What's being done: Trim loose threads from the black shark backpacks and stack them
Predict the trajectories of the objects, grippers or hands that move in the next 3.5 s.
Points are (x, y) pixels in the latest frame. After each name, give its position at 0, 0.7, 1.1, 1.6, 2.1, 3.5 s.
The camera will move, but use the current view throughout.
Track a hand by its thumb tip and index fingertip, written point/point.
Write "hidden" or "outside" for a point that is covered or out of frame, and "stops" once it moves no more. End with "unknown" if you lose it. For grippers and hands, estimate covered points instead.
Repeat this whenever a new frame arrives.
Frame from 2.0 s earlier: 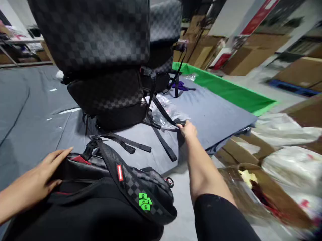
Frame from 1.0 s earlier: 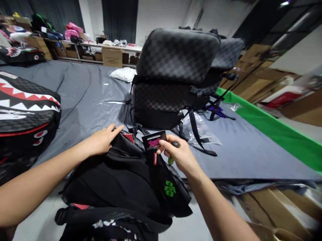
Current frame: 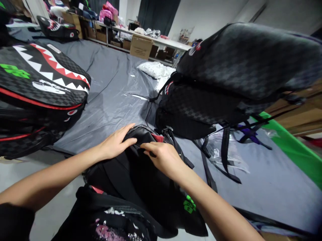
black checkered shark backpack: (141, 179) (141, 172) (145, 176) (198, 204) hidden outside
clear plastic bag of tags: (224, 151) (224, 151) (224, 151) (224, 151) (224, 151) (246, 149)
left hand: (136, 140)/(135, 124) (126, 149)/(129, 128) (129, 147)/(129, 126) (176, 203)/(215, 176) unknown
right hand: (148, 151)/(140, 148) (136, 143)/(133, 144) (169, 157)/(165, 159) (185, 236)/(176, 217) unknown

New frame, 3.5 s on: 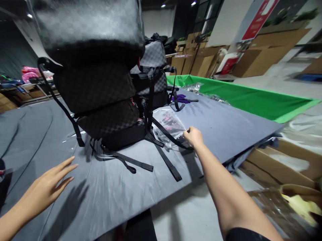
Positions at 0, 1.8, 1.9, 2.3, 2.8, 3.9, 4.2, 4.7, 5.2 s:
clear plastic bag of tags: (169, 125) (41, 167) (41, 167) (42, 164) (41, 157) stops
right hand: (186, 132)/(186, 132) (49, 166)/(52, 168) (50, 166)/(51, 169) (48, 176)/(51, 175) outside unknown

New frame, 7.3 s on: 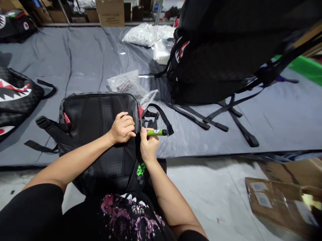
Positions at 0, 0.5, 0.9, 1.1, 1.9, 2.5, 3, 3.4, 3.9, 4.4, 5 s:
black checkered shark backpack: (101, 141) (105, 135) (106, 130) (106, 129) (107, 129) (109, 140) (68, 182) (108, 174) (108, 168) (111, 157) (114, 152)
green thread trimming tool: (155, 133) (156, 132) (157, 131) (157, 131) (158, 130) (154, 132) (166, 203) (154, 167) (129, 172) (134, 167) (145, 148)
left hand: (136, 136)/(133, 132) (137, 135)/(134, 131) (137, 134)/(134, 130) (138, 134)/(135, 130) (138, 133)/(135, 131) (141, 130)/(134, 128) (131, 178)/(104, 166) (136, 153)/(125, 150) (121, 135)/(126, 115) (120, 137)/(135, 106) (124, 130)/(135, 107)
right hand: (143, 128)/(141, 132) (144, 127)/(142, 131) (144, 127)/(142, 130) (145, 126)/(142, 130) (144, 126)/(142, 131) (144, 129)/(143, 132) (144, 175)/(150, 169) (150, 155)/(144, 149) (124, 154)/(117, 151) (126, 158)/(123, 148) (136, 144)/(134, 136)

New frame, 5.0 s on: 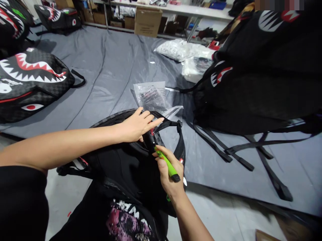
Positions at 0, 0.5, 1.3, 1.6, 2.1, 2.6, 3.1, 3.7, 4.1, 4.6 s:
black checkered shark backpack: (131, 157) (130, 155) (131, 155) (130, 154) (130, 155) (129, 153) (129, 153) (129, 153) (128, 152) (128, 150)
green thread trimming tool: (168, 165) (158, 154) (150, 147) (149, 148) (149, 147) (149, 148) (150, 148) (149, 146) stops
left hand: (144, 138)/(163, 119) (143, 135)/(159, 117) (143, 132)/(153, 116) stops
right hand: (158, 157)/(157, 148) (151, 152)/(149, 146) (148, 150)/(142, 142) (147, 150)/(141, 144) (145, 148)/(140, 140) (147, 149)/(142, 142) (146, 145)/(145, 142) (145, 144)/(144, 141) stops

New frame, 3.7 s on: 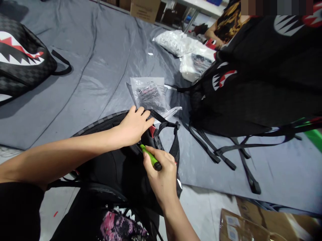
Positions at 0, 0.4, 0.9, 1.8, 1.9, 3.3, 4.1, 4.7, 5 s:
black checkered shark backpack: (126, 161) (125, 160) (125, 157) (126, 160) (125, 160) (126, 179) (127, 175) (123, 168) (122, 164)
green thread trimming tool: (150, 156) (151, 158) (152, 155) (152, 157) (150, 154) (135, 179) (135, 162) (126, 147) (128, 146)
left hand: (142, 133)/(152, 120) (142, 134)/(153, 120) (142, 134)/(153, 119) (142, 135)/(153, 119) (142, 134)/(153, 119) (110, 148)/(145, 112) (111, 132)/(122, 102) (115, 128)/(126, 104) (116, 126)/(127, 104)
right hand: (146, 154)/(144, 150) (146, 154)/(144, 149) (146, 154)/(143, 148) (147, 155)/(143, 148) (146, 154)/(142, 148) (129, 178)/(123, 168) (131, 163)/(128, 152) (123, 147)/(119, 138) (123, 145)/(118, 137)

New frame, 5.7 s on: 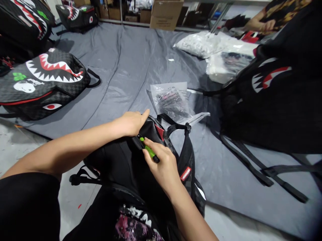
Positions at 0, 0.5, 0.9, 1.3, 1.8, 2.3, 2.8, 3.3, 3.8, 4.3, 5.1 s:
green thread trimming tool: (149, 150) (148, 147) (153, 151) (150, 149) (148, 146) (147, 148) (145, 144) (145, 145) (150, 148) (148, 146) (146, 144)

